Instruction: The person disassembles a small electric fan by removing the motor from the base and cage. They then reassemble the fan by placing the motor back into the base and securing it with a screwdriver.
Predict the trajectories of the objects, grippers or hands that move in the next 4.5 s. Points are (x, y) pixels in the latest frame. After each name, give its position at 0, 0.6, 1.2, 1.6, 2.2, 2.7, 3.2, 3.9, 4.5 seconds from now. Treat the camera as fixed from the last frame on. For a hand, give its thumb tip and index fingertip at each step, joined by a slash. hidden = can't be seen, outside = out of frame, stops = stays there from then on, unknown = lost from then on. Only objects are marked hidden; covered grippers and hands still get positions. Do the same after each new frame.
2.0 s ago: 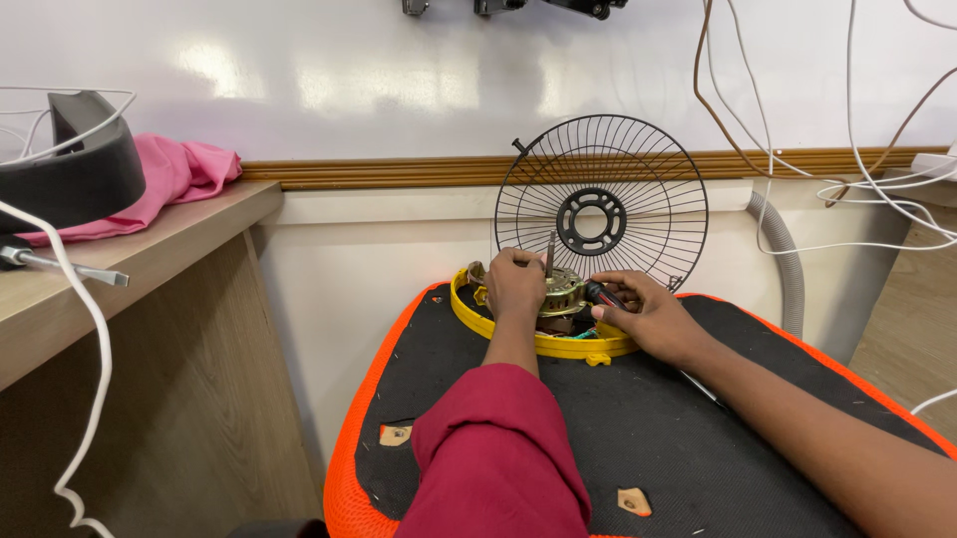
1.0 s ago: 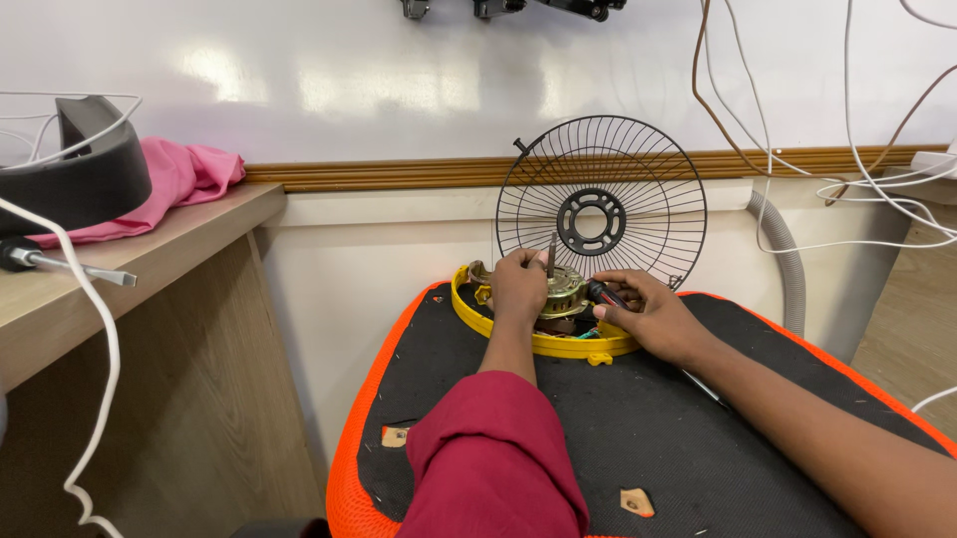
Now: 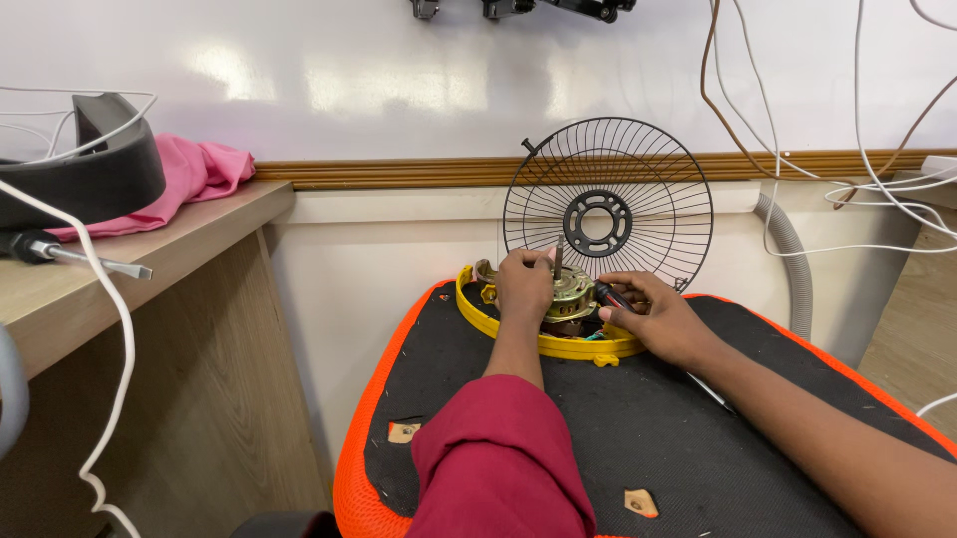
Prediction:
screwdriver with black and red handle: (616, 300) (614, 300) (615, 300) (612, 299) (616, 297) (586, 275) (579, 274) (572, 273) (584, 253)
left hand: (552, 250)/(544, 261) (550, 255)/(542, 261) (550, 257)/(536, 259) (549, 258)/(543, 265) (549, 257)/(542, 258) (543, 260)/(537, 262) (533, 256)/(533, 257) (529, 254)/(526, 260) (542, 238)/(529, 251)
right hand: (603, 315)/(603, 281) (602, 315)/(600, 282) (603, 315)/(601, 282) (601, 313)/(600, 282) (601, 309)/(600, 278) (585, 275)/(582, 261) (580, 278)/(574, 261) (576, 278)/(567, 263) (593, 264)/(585, 244)

